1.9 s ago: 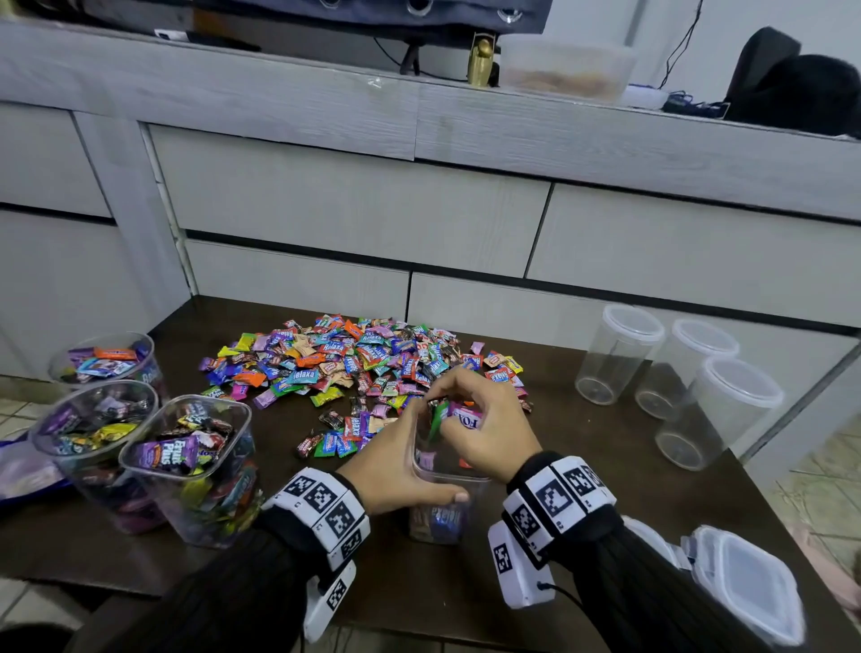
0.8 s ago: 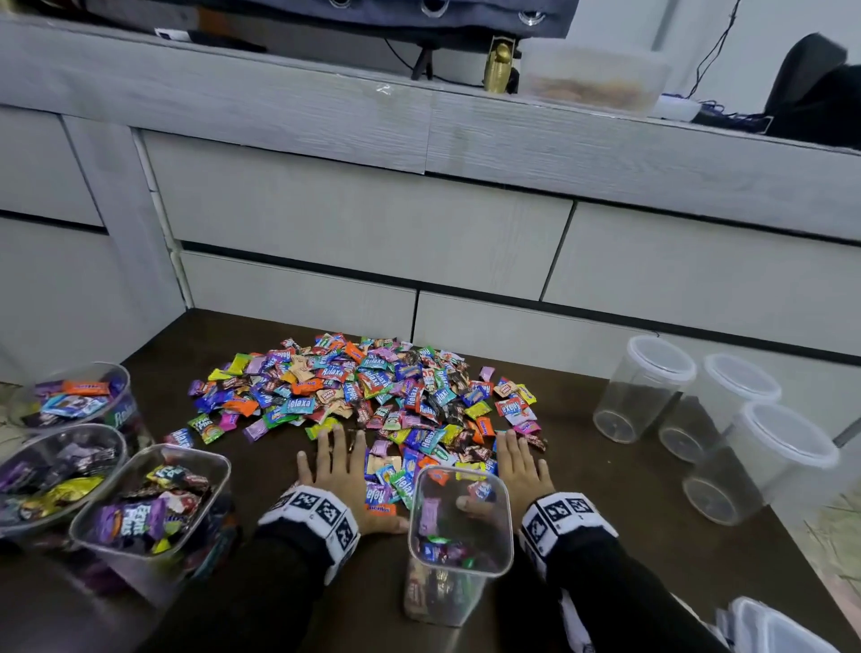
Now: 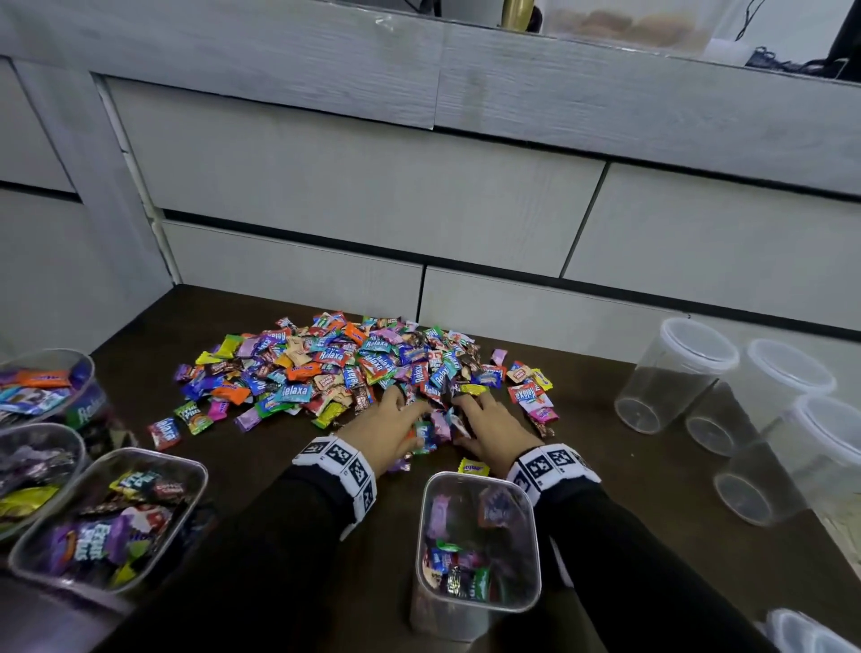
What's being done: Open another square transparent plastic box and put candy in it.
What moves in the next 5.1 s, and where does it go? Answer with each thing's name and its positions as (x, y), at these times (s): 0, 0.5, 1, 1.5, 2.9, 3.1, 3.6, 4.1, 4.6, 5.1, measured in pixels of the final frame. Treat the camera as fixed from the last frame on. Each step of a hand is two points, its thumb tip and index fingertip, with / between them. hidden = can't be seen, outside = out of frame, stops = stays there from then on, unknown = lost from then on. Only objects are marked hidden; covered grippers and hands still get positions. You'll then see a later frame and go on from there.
square transparent plastic box: (472, 557) (472, 557) (472, 557) (472, 557) (460, 561) (457, 554) (452, 545) (453, 549) (456, 546) (461, 546)
handful of mixed wrapped candies: hidden (392, 419) (392, 381) (492, 494) hidden hidden hidden hidden hidden hidden
handful of candies with orange wrapper: hidden (495, 422) (538, 404) (549, 402) (549, 386) (506, 404) (474, 468) (483, 493) hidden hidden
left hand: (422, 440)/(427, 404) (417, 425)/(402, 413) (427, 375)/(420, 374) (538, 500)/(539, 465) (510, 609)/(508, 436) (497, 613)/(472, 415) (493, 609)/(469, 448) (493, 602)/(479, 444) (488, 611)/(473, 445) (396, 457)/(339, 406)
right hand: (453, 439)/(453, 398) (488, 441)/(492, 417) (519, 414)/(525, 402) (522, 406)/(530, 391) (514, 388)/(530, 382) (470, 409)/(483, 396) (445, 471)/(451, 461) (441, 481)/(438, 482) (473, 441)/(458, 464) (501, 532)/(548, 433)

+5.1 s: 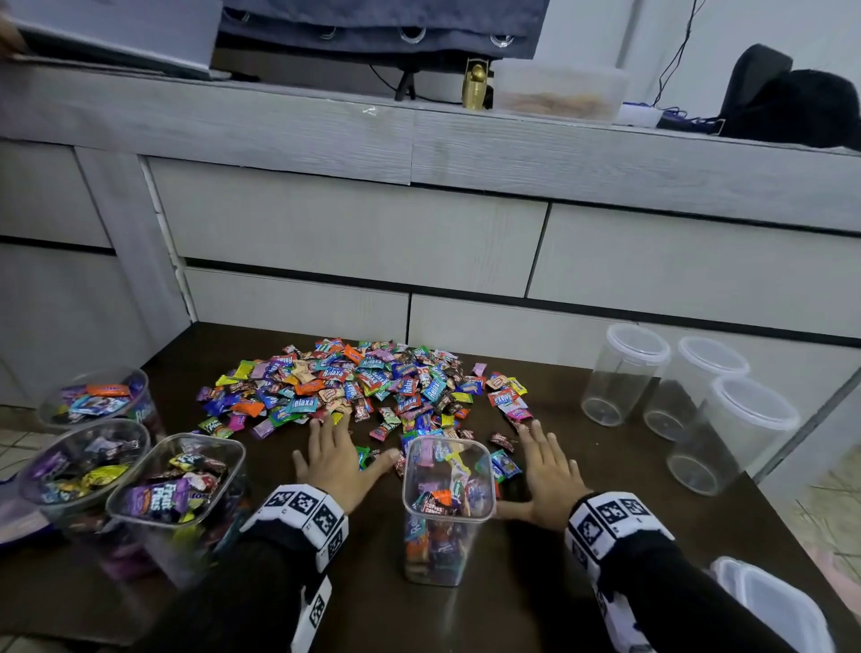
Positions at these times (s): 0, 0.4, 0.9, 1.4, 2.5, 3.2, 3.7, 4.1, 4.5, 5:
handful of candies with pink wrapper: hidden hidden hidden hidden (409, 412) (459, 358) (471, 403) (475, 428) (467, 449) (456, 472)
handful of candies with blue wrapper: hidden hidden hidden hidden (461, 409) (503, 384) stops
left hand: (392, 450)/(342, 412) (397, 461)/(354, 410) (416, 440)/(418, 394) (408, 423)/(412, 404) (416, 404)/(405, 397) (474, 348)/(473, 353) (489, 395)/(485, 384) (496, 420)/(493, 438) (480, 455)/(495, 448) (486, 478)/(487, 476)
right hand: (484, 507)/(521, 425) (444, 469)/(472, 415) (425, 449)/(428, 397) (455, 431)/(446, 394) (447, 415)/(445, 403) (484, 381)/(490, 379) (483, 385)/(485, 381) (485, 385)/(492, 383) stops

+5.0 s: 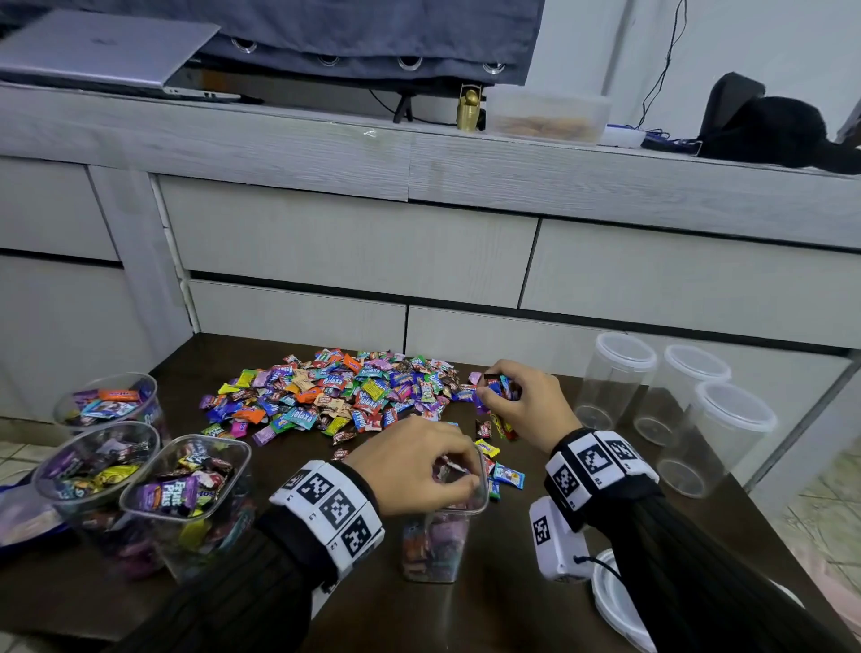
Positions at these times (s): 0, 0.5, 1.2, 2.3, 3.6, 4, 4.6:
handful of candies with blue wrapper: (499, 390) (480, 374) (430, 444) hidden hidden hidden hidden
left hand: (479, 474)/(481, 474) (458, 534)/(456, 400) (456, 519)/(438, 415) (406, 441)/(368, 408) (398, 432)/(400, 391) (401, 428)/(390, 408) (410, 426)/(390, 409)
right hand: (476, 387)/(485, 384) (454, 366)/(461, 367) (425, 429)/(423, 439) (466, 457)/(504, 402) (417, 428)/(421, 387) (450, 416)/(450, 409) (435, 431)/(435, 419)

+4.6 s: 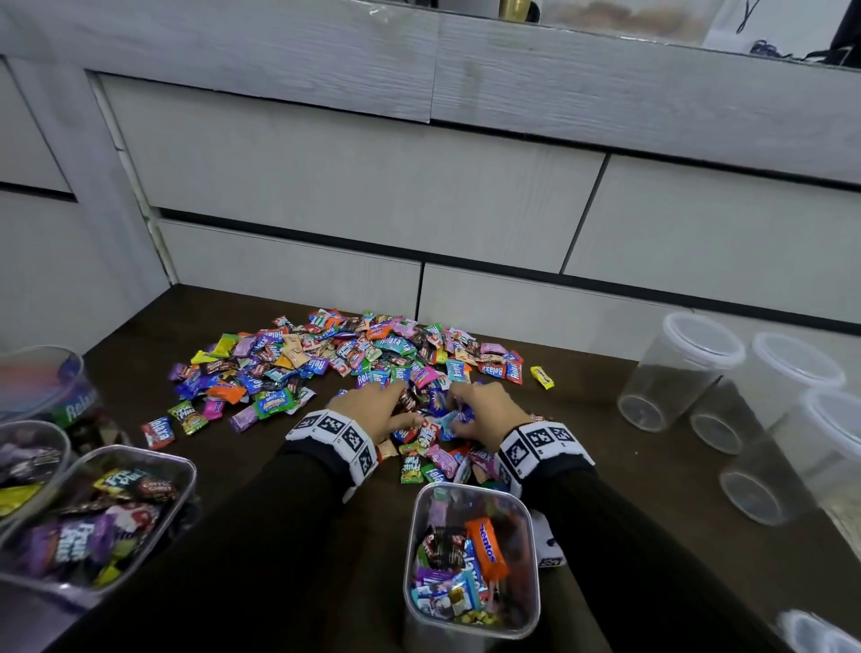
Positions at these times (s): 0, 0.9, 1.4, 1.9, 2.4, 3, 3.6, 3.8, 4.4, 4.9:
square transparent plastic box: (468, 574) (468, 574) (468, 574) (468, 574) (468, 574) (468, 574) (468, 574) (468, 574) (459, 565) (457, 557)
handful of candies with brown wrapper: (405, 403) (462, 356) (523, 481) (507, 502) (522, 506) (499, 521) hidden hidden hidden hidden
handful of blue and purple candies: (460, 411) (541, 389) (552, 396) (544, 402) (547, 396) (541, 396) (545, 394) (554, 383) (468, 487) (474, 520)
left hand: (420, 415)/(397, 390) (489, 358)/(471, 386) (558, 490)/(565, 508) (545, 513)/(531, 525) (542, 521)/(513, 502) (534, 555)/(499, 502) (523, 563)/(531, 474) (549, 570)/(536, 480) (486, 632)/(460, 404) (490, 609)/(473, 441)
right hand: (451, 423)/(451, 407) (516, 395)/(524, 380) (516, 404)/(524, 387) (517, 412)/(522, 394) (520, 402)/(528, 388) (510, 400)/(521, 385) (519, 400)/(528, 384) (525, 388)/(535, 373) (441, 492)/(450, 472) (451, 500)/(451, 489)

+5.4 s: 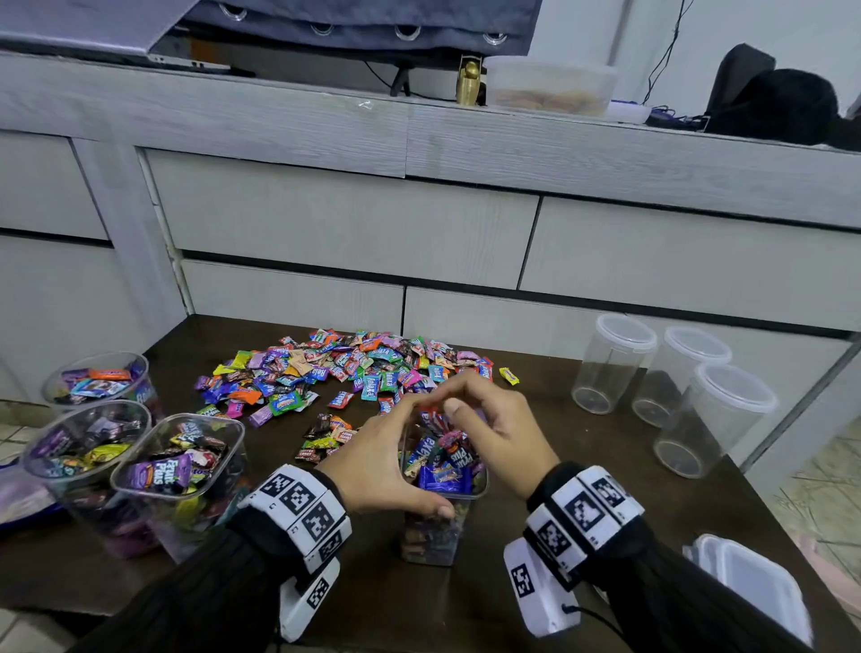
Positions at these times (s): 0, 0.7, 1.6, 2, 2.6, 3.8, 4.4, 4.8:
small bunch of wrapped candies: hidden hidden (496, 442) (499, 442) (503, 444) (443, 461) hidden hidden
left hand: (455, 511)/(447, 397) (456, 511)/(452, 401) (449, 518)/(442, 416) (449, 516)/(440, 417) (448, 518)/(438, 418) (451, 515)/(444, 419) (451, 515)/(443, 424) (417, 558)/(411, 471)
right hand: (446, 402)/(431, 401) (449, 467)/(434, 442) (466, 465)/(501, 418) (465, 459)/(466, 456) (501, 446)/(485, 433) (434, 470)/(422, 452) (431, 500)/(427, 416) (427, 497)/(422, 422)

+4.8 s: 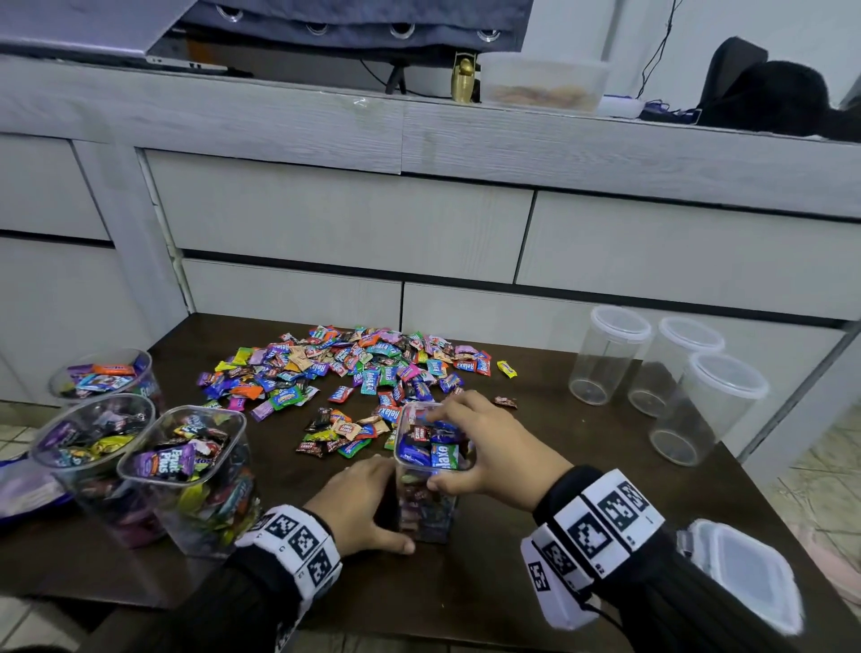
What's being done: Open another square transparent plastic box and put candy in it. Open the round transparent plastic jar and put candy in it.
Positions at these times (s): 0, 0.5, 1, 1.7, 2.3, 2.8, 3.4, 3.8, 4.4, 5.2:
square transparent plastic box: (430, 471) (402, 444) (296, 424) (286, 414) stops
round transparent plastic jar with lid: (706, 408) (706, 408) (706, 408) (706, 408) (702, 410) (587, 391) (436, 485) (444, 487) (445, 490) (433, 465)
left hand: (417, 545)/(410, 462) (394, 562)/(377, 492) (403, 585)/(416, 512) (411, 563)/(412, 522) (441, 546)/(442, 490) (440, 546)/(440, 485) (450, 531)/(438, 417) (453, 527)/(455, 439) (453, 527)/(463, 451) (456, 490)/(455, 428)
right hand: (425, 484)/(420, 412) (397, 447)/(396, 391) (288, 425)/(294, 380) (456, 373)/(458, 346) (678, 404)/(725, 377) (588, 382)/(608, 343) (455, 507)/(445, 447) (431, 380)/(450, 417) (432, 380)/(446, 396) (462, 432)/(451, 422)

